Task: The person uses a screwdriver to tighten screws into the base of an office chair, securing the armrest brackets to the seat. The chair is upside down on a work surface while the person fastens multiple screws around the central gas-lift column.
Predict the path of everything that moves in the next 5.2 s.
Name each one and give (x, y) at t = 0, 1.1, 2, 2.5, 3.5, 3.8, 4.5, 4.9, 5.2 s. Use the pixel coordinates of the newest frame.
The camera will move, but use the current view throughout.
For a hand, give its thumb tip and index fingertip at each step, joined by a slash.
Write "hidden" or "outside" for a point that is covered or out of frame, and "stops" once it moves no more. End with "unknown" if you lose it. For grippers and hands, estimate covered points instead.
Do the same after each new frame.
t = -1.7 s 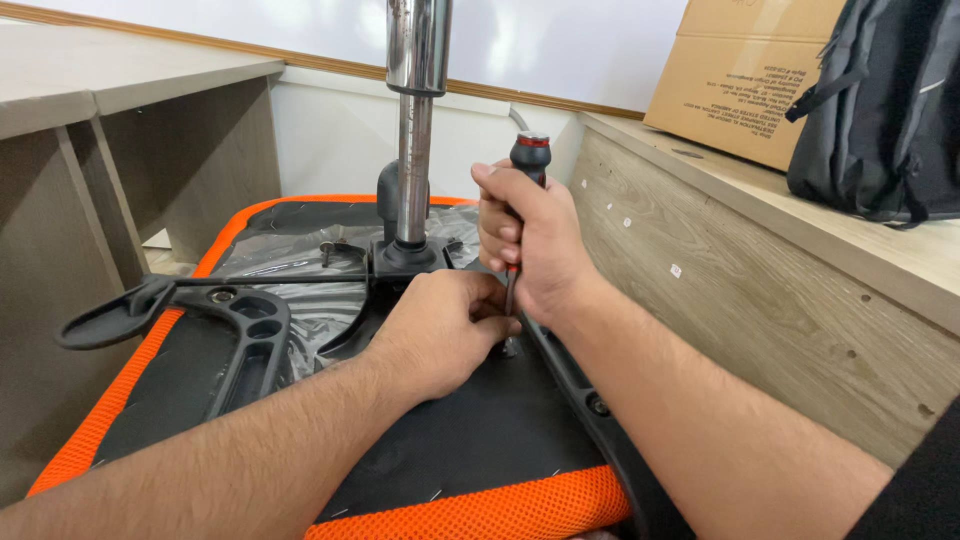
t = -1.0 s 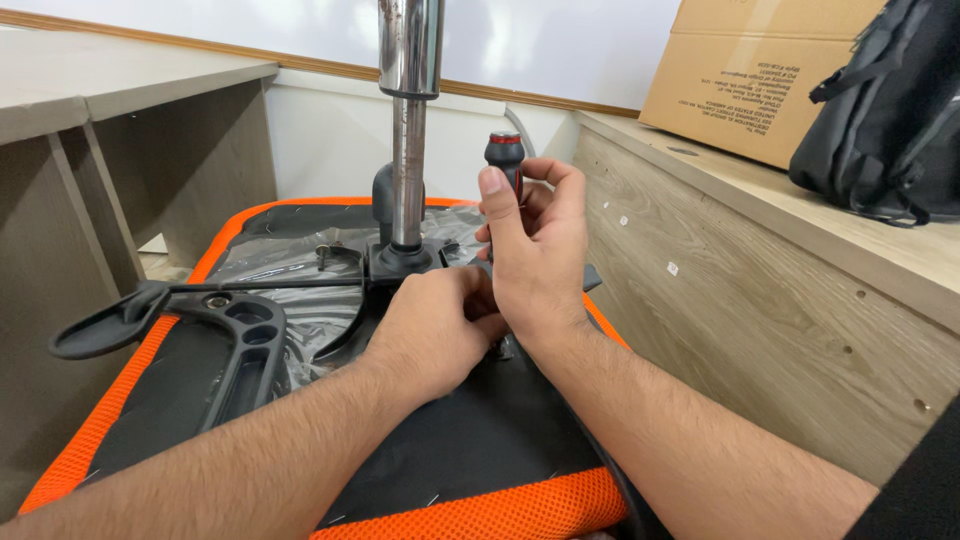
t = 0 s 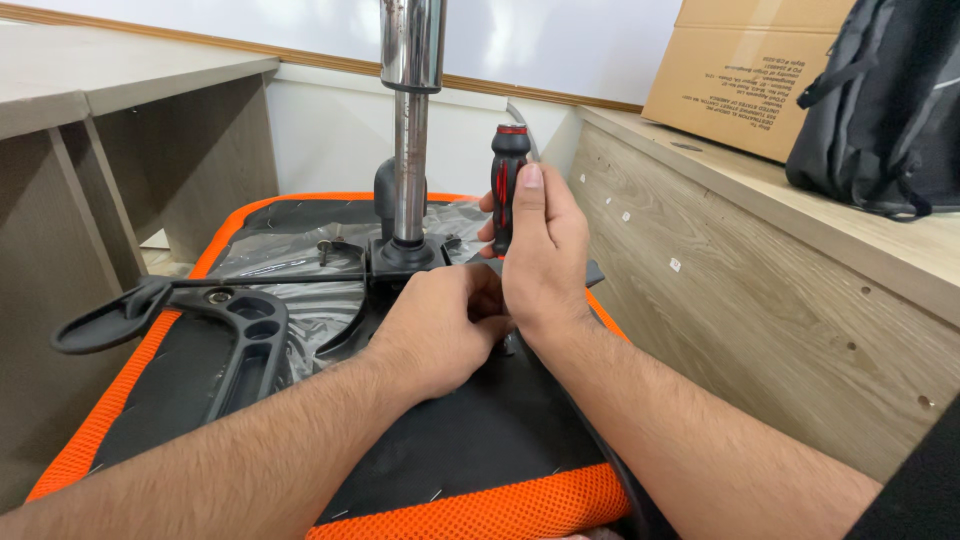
left hand: (508, 323)/(505, 307) (507, 324)/(504, 307) (508, 323)/(501, 311) (507, 333)/(496, 324) (513, 330)/(507, 309) (507, 335)/(497, 316) (506, 339)/(494, 323) (510, 339)/(497, 321) (506, 338)/(503, 319)
right hand: (527, 164)/(497, 183) (504, 176)/(503, 176) (509, 177)/(496, 179) (521, 170)/(500, 180) (515, 172)/(502, 180) (496, 179)/(509, 181) (504, 175)/(510, 178) (514, 174)/(511, 179) (526, 166)/(504, 183)

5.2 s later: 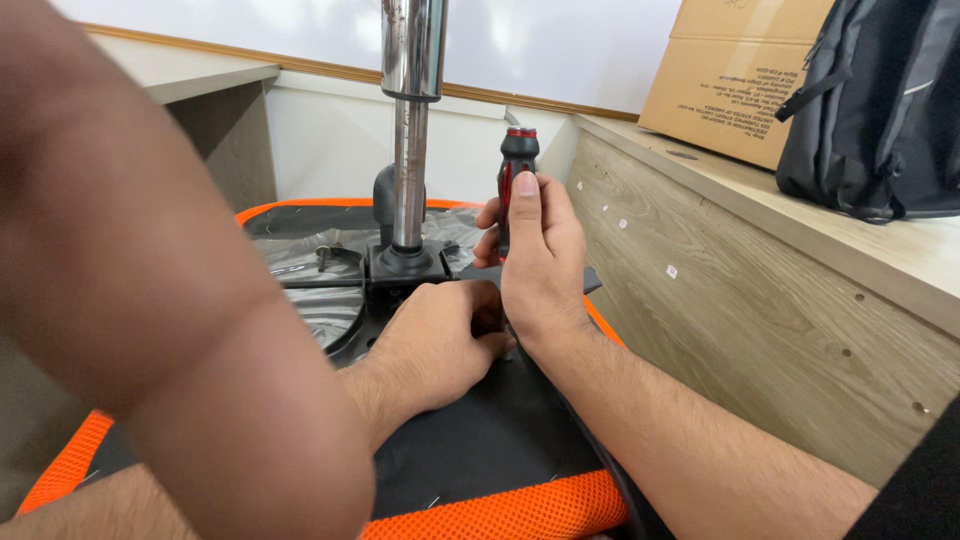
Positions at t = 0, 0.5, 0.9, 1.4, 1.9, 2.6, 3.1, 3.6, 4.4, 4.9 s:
right hand: (523, 174)/(501, 191) (509, 180)/(505, 181) (511, 181)/(506, 184) (484, 190)/(508, 186) (509, 181)/(501, 182) (510, 185)/(492, 189) (506, 189)/(492, 189) (524, 186)/(494, 202) (507, 186)/(490, 190) (512, 186)/(493, 189)

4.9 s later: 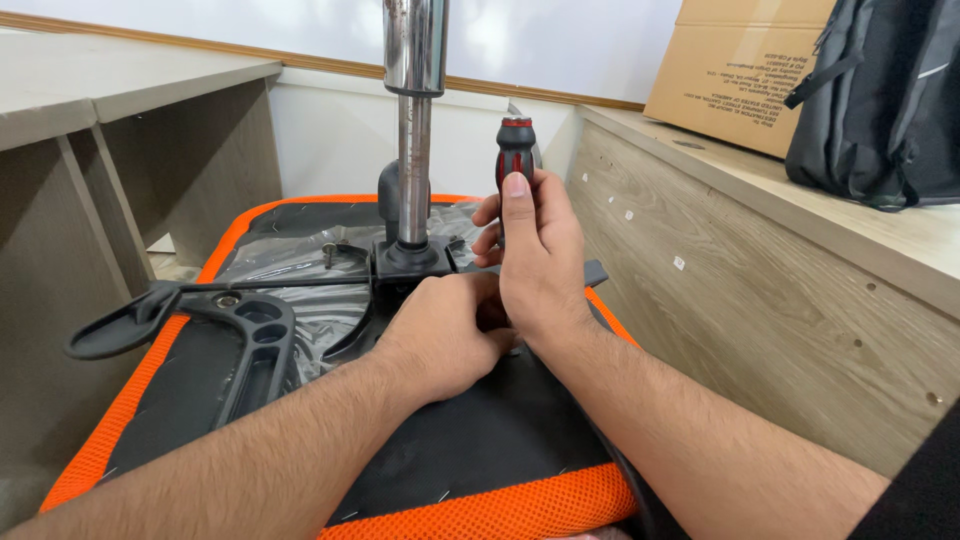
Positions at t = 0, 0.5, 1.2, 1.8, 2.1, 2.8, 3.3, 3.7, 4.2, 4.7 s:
right hand: (517, 178)/(497, 182) (489, 187)/(507, 175) (491, 183)/(508, 184) (503, 178)/(496, 184) (496, 184)/(504, 182) (504, 177)/(500, 174) (489, 186)/(510, 184) (504, 179)/(518, 182) (524, 174)/(514, 180) (524, 171)/(507, 182)

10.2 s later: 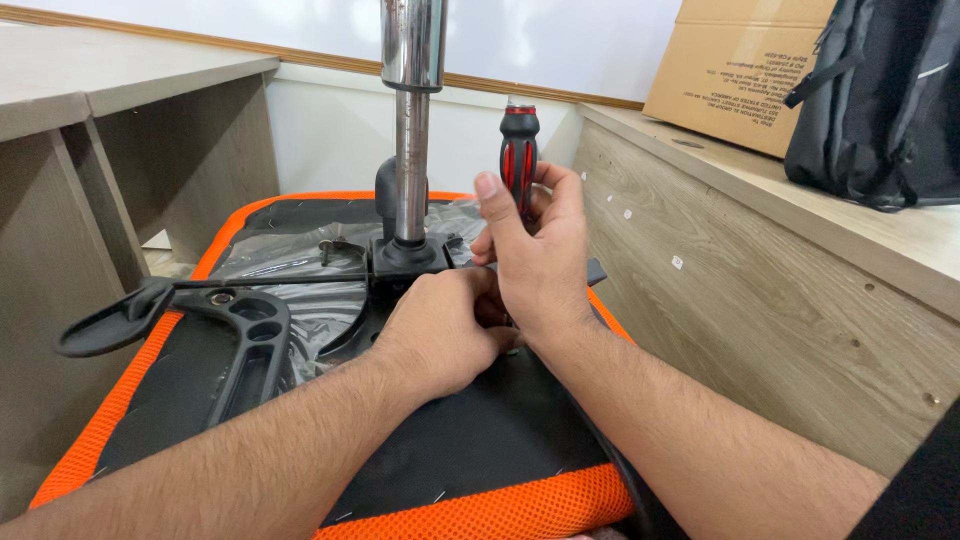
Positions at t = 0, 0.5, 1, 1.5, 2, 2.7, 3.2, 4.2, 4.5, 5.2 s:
red and black screwdriver: (516, 201) (519, 201) (520, 203) (527, 204) (533, 200) (507, 212) (524, 214) (537, 214) stops
left hand: (511, 340)/(502, 318) (513, 342)/(501, 321) (514, 339)/(518, 315) (509, 340)/(496, 319) (513, 327)/(499, 317) (507, 294)/(502, 282) (512, 296)/(503, 281) (532, 299)/(521, 290) (527, 302)/(508, 297) (526, 308)/(514, 301)
right hand: (489, 182)/(512, 180) (506, 173)/(512, 179) (521, 164)/(507, 178) (514, 171)/(513, 176) (512, 172)/(539, 168) (495, 158)/(510, 150) (532, 146)/(509, 155) (521, 156)/(517, 166) (511, 166)/(520, 163) (514, 169)/(510, 179)

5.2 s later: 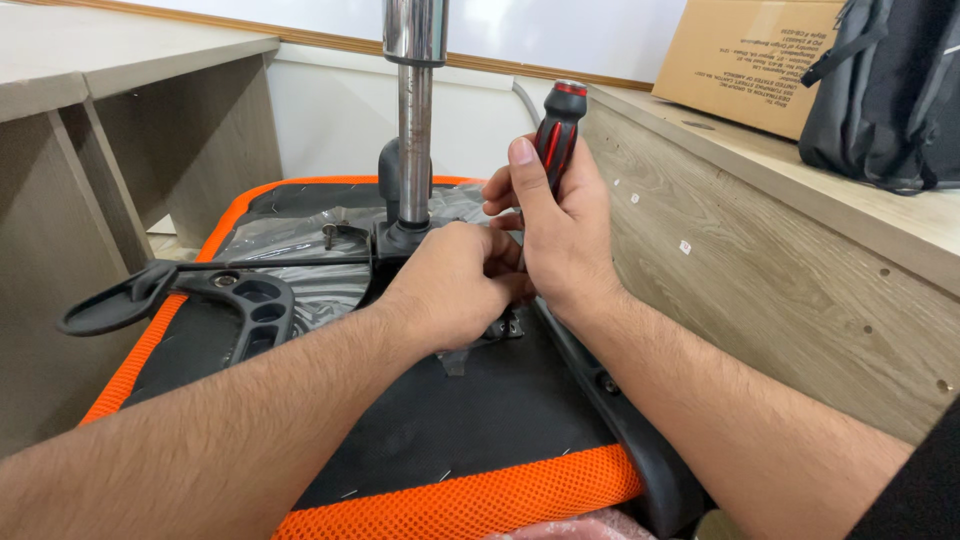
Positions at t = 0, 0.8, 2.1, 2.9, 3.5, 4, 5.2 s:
red and black screwdriver: (546, 186) (528, 200) (550, 221) (557, 223) (586, 216) (593, 215) (543, 186)
left hand: (534, 287)/(521, 281) (522, 307)/(508, 282) (479, 282)/(476, 247) (458, 288)/(464, 255) (512, 319)/(513, 280) (516, 322)/(514, 278) (509, 328)/(512, 288)
right hand: (522, 144)/(518, 155) (521, 130)/(510, 146) (571, 145)/(547, 159) (586, 156)/(565, 172) (628, 148)/(603, 163) (644, 152)/(617, 164) (560, 102)/(541, 134)

